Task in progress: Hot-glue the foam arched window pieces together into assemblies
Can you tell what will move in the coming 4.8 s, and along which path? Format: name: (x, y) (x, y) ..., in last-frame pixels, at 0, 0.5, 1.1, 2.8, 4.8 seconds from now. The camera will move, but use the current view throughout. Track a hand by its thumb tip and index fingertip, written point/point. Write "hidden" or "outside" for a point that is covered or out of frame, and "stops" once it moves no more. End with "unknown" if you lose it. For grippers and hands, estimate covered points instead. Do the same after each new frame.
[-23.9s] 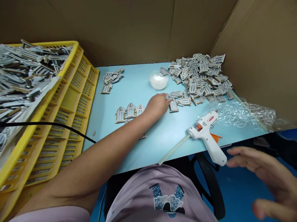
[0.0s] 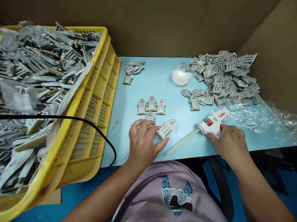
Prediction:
white and gold foam arched window piece: (167, 128) (167, 127) (183, 136) (178, 137) (187, 145)
left hand: (166, 136)/(160, 130) (170, 138)/(160, 131) (187, 154)/(169, 141) (170, 152)/(172, 150) (179, 152)/(180, 159)
right hand: (208, 134)/(220, 129) (212, 136)/(229, 121) (186, 145)/(179, 141) (229, 131)/(253, 102) unknown

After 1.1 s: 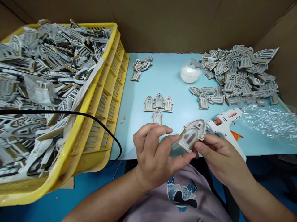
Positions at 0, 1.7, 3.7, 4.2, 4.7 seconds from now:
white and gold foam arched window piece: (192, 135) (188, 135) (196, 144) (192, 138) (187, 128)
left hand: (195, 154)/(177, 139) (179, 151)/(181, 149) (188, 151)/(188, 158) (181, 150)/(185, 150) (181, 138)/(182, 139)
right hand: (195, 144)/(187, 140) (243, 132)/(275, 101) unknown

